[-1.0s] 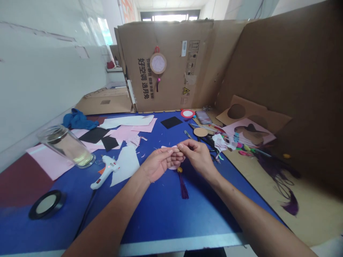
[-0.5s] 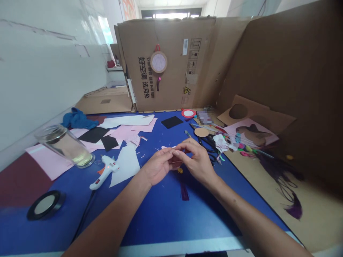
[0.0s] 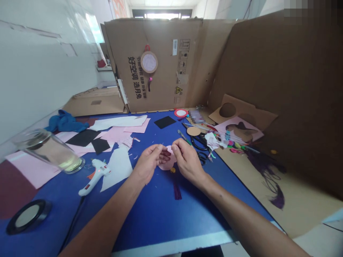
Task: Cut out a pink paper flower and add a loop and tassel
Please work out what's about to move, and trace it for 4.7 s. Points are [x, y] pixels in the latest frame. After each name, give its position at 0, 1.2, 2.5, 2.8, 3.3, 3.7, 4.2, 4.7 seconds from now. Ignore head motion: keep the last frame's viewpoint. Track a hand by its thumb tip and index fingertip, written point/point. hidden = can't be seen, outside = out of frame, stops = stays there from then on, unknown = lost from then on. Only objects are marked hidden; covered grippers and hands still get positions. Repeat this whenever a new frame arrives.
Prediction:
left hand: [164, 145]/[166, 151] [145, 141]/[145, 143] [143, 150]/[151, 150] [144, 149]/[150, 151] [147, 144]/[149, 150] [148, 145]/[149, 150] [148, 147]/[152, 148] [149, 147]/[153, 145]
right hand: [173, 145]/[173, 153] [188, 140]/[186, 142] [185, 144]/[182, 144] [185, 145]/[182, 145] [183, 145]/[182, 146] [181, 146]/[180, 147] [184, 148]/[177, 145] [179, 147]/[175, 146]

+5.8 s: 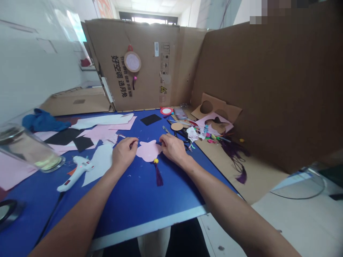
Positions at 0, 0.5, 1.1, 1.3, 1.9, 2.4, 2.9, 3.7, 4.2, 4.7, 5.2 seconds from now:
bright pink cord: [211, 141] [211, 141] [211, 141] [211, 141] [211, 141] [211, 141] [209, 136] [187, 126] [146, 140] [148, 144] [149, 143]
left hand: [135, 143]/[139, 142] [136, 142]/[139, 143] [136, 142]/[139, 143] [136, 143]/[139, 144] [132, 147]/[141, 144] [136, 146]/[143, 145] [135, 147]/[143, 146] [136, 146]/[143, 145] [146, 143]/[147, 141] [144, 145]/[144, 146] [142, 145]/[143, 147]
right hand: [164, 143]/[160, 143] [164, 143]/[160, 143] [162, 142]/[160, 144] [162, 144]/[159, 144] [167, 141]/[163, 140] [210, 135]/[207, 136] [210, 140]/[210, 144] [185, 124]/[188, 128] [143, 138]/[147, 142] [146, 142]/[152, 146] [146, 145]/[152, 145]

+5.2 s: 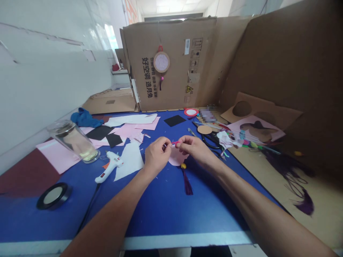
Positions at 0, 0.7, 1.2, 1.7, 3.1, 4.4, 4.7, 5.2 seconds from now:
left hand: [169, 145]/[170, 148] [173, 148]/[175, 144] [173, 144]/[174, 146] [169, 143]/[170, 145] [172, 145]/[174, 148] [176, 143]/[176, 146] [176, 144]/[175, 146] [174, 141]/[174, 144]
right hand: [175, 146]/[180, 147] [181, 143]/[178, 138] [175, 144]/[178, 146] [181, 144]/[183, 145] [174, 142]/[176, 146] [174, 146]/[178, 148] stops

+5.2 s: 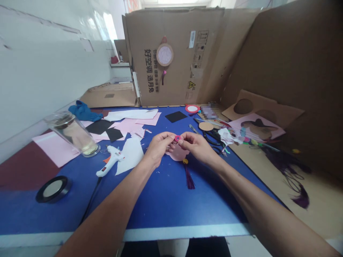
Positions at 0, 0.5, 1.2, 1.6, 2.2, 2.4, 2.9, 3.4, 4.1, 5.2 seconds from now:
left hand: [177, 135]/[177, 139] [177, 138]/[177, 140] [174, 138]/[175, 142] [175, 135]/[173, 139] [177, 136]/[174, 141] [179, 138]/[176, 142] [178, 140]/[176, 143] [174, 142]/[176, 144] [180, 138]/[177, 143] [179, 135]/[177, 142]

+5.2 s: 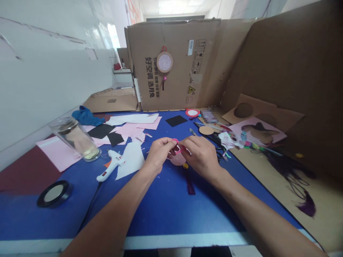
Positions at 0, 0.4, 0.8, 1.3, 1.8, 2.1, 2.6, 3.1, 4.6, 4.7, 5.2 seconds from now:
left hand: [179, 140]/[177, 146] [178, 139]/[176, 145] [180, 140]/[177, 146] [178, 144]/[178, 146] [175, 147]/[175, 151] [169, 145]/[172, 147] [174, 144]/[173, 145] [181, 145]/[176, 149] [179, 145]/[177, 147] stops
right hand: [183, 145]/[180, 150] [180, 141]/[178, 142] [179, 142]/[180, 146] [178, 143]/[181, 147] [178, 148]/[180, 150] [180, 150]/[181, 151] [180, 142]/[183, 147] stops

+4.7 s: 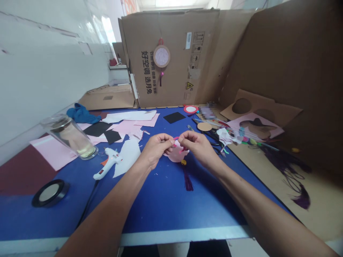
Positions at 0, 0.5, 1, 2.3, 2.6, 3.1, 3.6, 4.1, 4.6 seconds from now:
left hand: [176, 142]/[174, 143] [175, 141]/[173, 142] [175, 141]/[174, 142] [177, 139]/[175, 142] [181, 140]/[177, 144] [180, 145]/[177, 148] [181, 143]/[180, 147] [181, 144]/[179, 147] [177, 139]/[174, 143]

